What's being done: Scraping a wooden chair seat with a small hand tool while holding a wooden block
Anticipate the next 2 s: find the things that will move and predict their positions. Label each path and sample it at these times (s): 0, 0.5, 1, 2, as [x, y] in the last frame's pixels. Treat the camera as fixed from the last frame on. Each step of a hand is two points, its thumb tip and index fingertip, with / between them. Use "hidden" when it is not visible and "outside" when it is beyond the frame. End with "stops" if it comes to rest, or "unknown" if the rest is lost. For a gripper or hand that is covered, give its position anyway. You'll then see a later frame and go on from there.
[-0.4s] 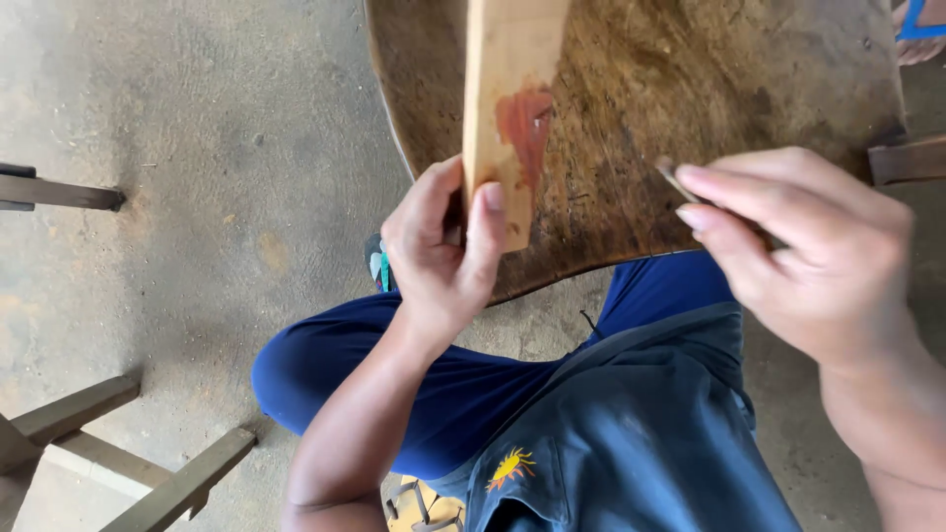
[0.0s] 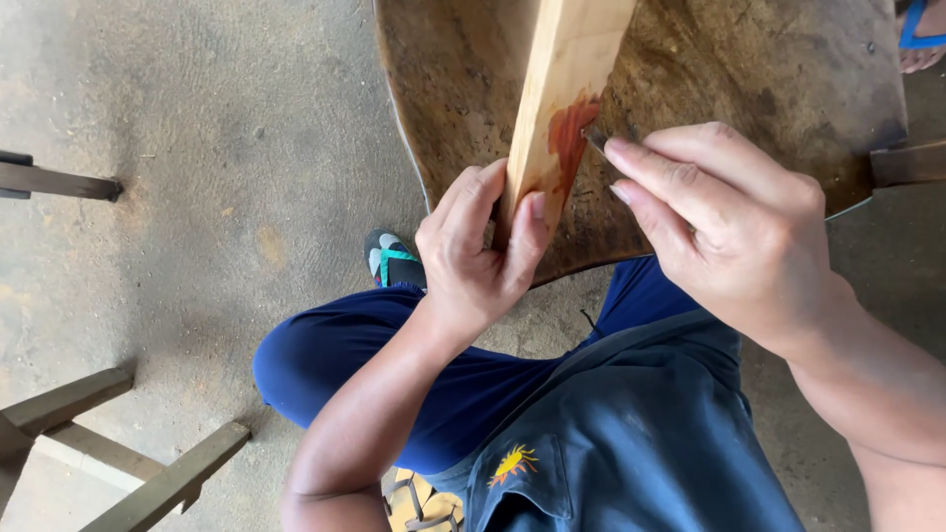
pale wooden block with red stain: [562, 111] [570, 132] [562, 129] [462, 133]
small metal scraper: [600, 142] [607, 162] [614, 165] [577, 223]
left hand: [532, 193]/[518, 165] [531, 175]/[546, 155] [535, 179]/[538, 160] [446, 152]/[439, 117]
right hand: [629, 181]/[615, 149] [626, 181]/[618, 167] [653, 172]/[634, 159] [642, 220]/[588, 219]

